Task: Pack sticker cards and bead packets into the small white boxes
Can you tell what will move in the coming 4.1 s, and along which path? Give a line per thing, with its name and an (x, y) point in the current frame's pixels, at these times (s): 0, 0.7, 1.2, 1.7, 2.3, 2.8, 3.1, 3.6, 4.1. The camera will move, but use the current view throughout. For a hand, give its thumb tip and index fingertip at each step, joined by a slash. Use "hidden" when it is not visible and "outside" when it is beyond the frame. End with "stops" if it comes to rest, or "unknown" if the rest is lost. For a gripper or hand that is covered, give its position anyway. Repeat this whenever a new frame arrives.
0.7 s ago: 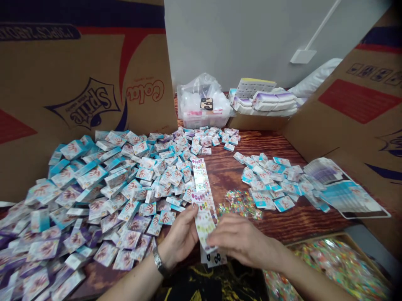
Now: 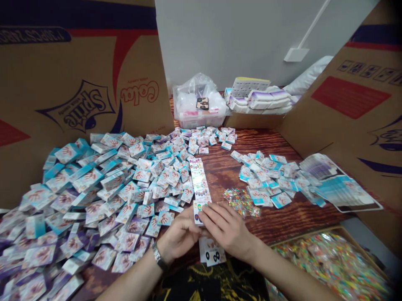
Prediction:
nail sticker card strip: (200, 212) (234, 201) (248, 203) (304, 181) hidden hidden hidden (243, 164) (235, 214)
pile of small white and blue boxes: (267, 177) (267, 177) (267, 177) (271, 176) (251, 172) (239, 170) (241, 171) (250, 177) (250, 177)
small white and blue box: hidden hidden hidden hidden hidden hidden hidden (223, 165) (190, 209)
left hand: (206, 229)/(210, 211) (226, 216)/(226, 210) (243, 210)/(248, 198) (262, 206)/(268, 196) (247, 199)/(252, 184) (227, 157)/(227, 150) (221, 159)/(223, 154) (223, 169)/(225, 165) (186, 199)/(193, 206)
right hand: (209, 228)/(198, 219) (240, 201)/(238, 204) (250, 204)/(247, 206) (305, 183)/(298, 183) (259, 170)/(257, 172) (244, 169)/(242, 170) (250, 160)/(248, 163) (248, 166)/(244, 167) (237, 212)/(234, 214)

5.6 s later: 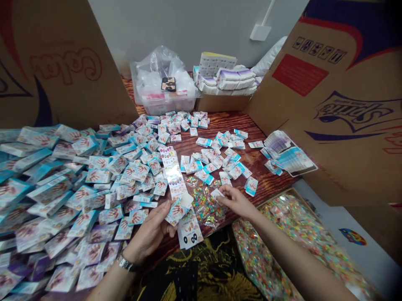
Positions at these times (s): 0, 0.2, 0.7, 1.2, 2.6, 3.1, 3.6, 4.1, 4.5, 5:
nail sticker card strip: (217, 195) (217, 199) (215, 199) (191, 205) hidden hidden hidden hidden hidden hidden
small white and blue box: (177, 211) (175, 212) (177, 212) (177, 216) (178, 208) (179, 202) (181, 199) (179, 202) (175, 202) hidden
clear packet of colorful beads: hidden hidden hidden (192, 203) (182, 201) hidden hidden hidden hidden hidden
left hand: (172, 203)/(182, 207) (170, 205)/(179, 207) (174, 204)/(181, 205) (173, 201)/(184, 206) (182, 214)/(180, 194) (177, 210)/(179, 191) (178, 210)/(183, 195) (179, 209)/(178, 189) (177, 207)/(170, 185) (136, 171)/(126, 149)
right hand: (217, 196)/(219, 196) (216, 198)/(216, 196) (214, 199)/(217, 200) (201, 201)/(196, 204) (186, 199)/(186, 199) (186, 209)/(179, 202) (185, 201)/(182, 195) (186, 200)/(179, 198) (183, 215)/(173, 201) (196, 173)/(190, 166)

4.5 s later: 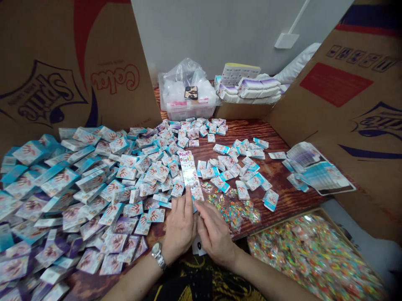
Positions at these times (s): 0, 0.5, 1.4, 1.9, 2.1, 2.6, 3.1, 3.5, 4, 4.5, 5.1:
nail sticker card strip: (193, 184) (193, 184) (195, 201) (192, 209) (198, 211) (197, 207) (228, 185) (231, 197) (214, 181) (205, 182) (211, 181)
small white and blue box: hidden hidden hidden hidden hidden hidden hidden (213, 166) (196, 165) (187, 189) (183, 204)
left hand: (195, 211)/(190, 189) (161, 172)/(155, 152) (187, 206)/(188, 196) (189, 196)/(196, 198) (195, 200)/(203, 203) (198, 214)/(203, 204) (218, 188)/(218, 185) (215, 172)/(216, 170) (197, 171)/(195, 162) (187, 190)/(189, 184) (184, 195)/(190, 197)
right hand: (202, 221)/(194, 205) (213, 179)/(208, 172) (194, 199)/(188, 187) (205, 236)/(194, 239) (209, 208)/(199, 204) (204, 219)/(194, 215) (232, 191)/(230, 192) (231, 197)/(231, 199) (214, 182)/(212, 182) (206, 185)/(205, 182) (215, 179)/(212, 175)

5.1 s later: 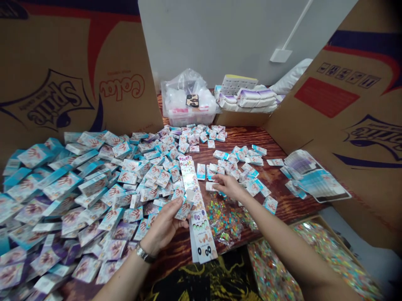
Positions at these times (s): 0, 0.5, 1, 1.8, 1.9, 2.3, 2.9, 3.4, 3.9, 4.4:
nail sticker card strip: (212, 186) (209, 183) (210, 191) (204, 206) (200, 206) (198, 204) hidden hidden hidden hidden
small white and blue box: (184, 209) (187, 215) (188, 215) (190, 221) (190, 222) (192, 218) (194, 212) (199, 206) stops
left hand: (185, 200)/(191, 203) (189, 205)/(195, 207) (186, 202)/(195, 206) (189, 203)/(199, 211) (190, 204)/(199, 211) (191, 205)/(195, 206) (192, 216)/(194, 198) (192, 221)/(200, 203) (195, 216)/(199, 203) (193, 217)/(193, 198)
right hand: (215, 184)/(212, 180) (215, 186)/(208, 185) (214, 190)/(207, 185) (208, 223)/(204, 226) (207, 218)/(201, 223) (204, 207)/(197, 205) (199, 208)/(198, 206) (203, 208)/(198, 199) (204, 211)/(198, 206) (199, 206)/(196, 202)

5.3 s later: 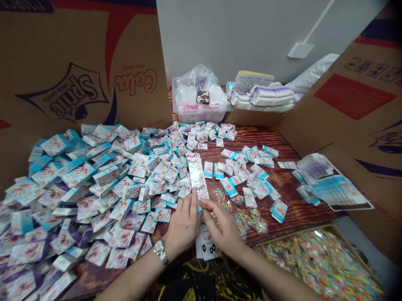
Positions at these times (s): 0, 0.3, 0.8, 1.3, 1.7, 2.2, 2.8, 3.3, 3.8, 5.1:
small white and blue box: (200, 207) (154, 146) hidden hidden hidden hidden hidden hidden hidden hidden
nail sticker card strip: (199, 186) (202, 206) (201, 204) (207, 212) (197, 208) (221, 204) (236, 196) (231, 186) (227, 192) (223, 191)
small white and blue box: hidden hidden hidden hidden (209, 170) (209, 170) (221, 171) (220, 163) (202, 198) (196, 208)
left hand: (198, 210)/(197, 189) (165, 162)/(160, 143) (203, 216)/(207, 211) (202, 204)/(209, 204) (205, 220)/(208, 205) (212, 205)/(215, 209) (222, 172)/(220, 165) (221, 165)/(223, 157) (199, 199)/(198, 189) (199, 216)/(197, 199)
right hand: (208, 212)/(201, 200) (203, 199)/(197, 180) (203, 195)/(196, 190) (217, 206)/(205, 202) (209, 223)/(198, 214) (216, 209)/(213, 207) (232, 198)/(231, 201) (231, 187)/(230, 188) (229, 196)/(228, 197) (225, 194)/(224, 193)

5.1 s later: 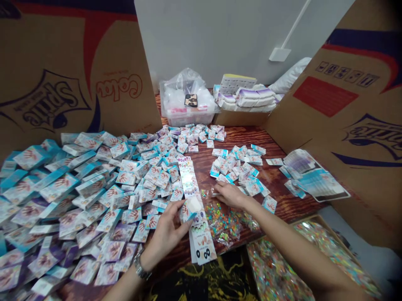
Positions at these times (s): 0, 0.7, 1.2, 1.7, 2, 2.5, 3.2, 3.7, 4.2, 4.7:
nail sticker card strip: (214, 191) (199, 203) hidden hidden hidden hidden hidden hidden hidden hidden
small white and blue box: (188, 211) (188, 212) (191, 211) (192, 209) (194, 208) (194, 207) (197, 209) (197, 203) (194, 202) (194, 206)
left hand: (191, 219)/(189, 202) (183, 220)/(189, 201) (185, 219)/(191, 199) (187, 218)/(192, 199) (185, 216)/(193, 199) (187, 217)/(193, 197) (190, 219)/(199, 201) (189, 216)/(197, 201) (187, 216)/(198, 201) (189, 217)/(192, 196)
right hand: (218, 195)/(216, 194) (203, 212)/(203, 213) (202, 210)/(195, 208) (203, 208)/(201, 204) (202, 205)/(201, 197) (204, 205)/(198, 195) (201, 205)/(201, 198) (200, 205)/(200, 198) (200, 206)/(196, 203) (199, 205)/(195, 204)

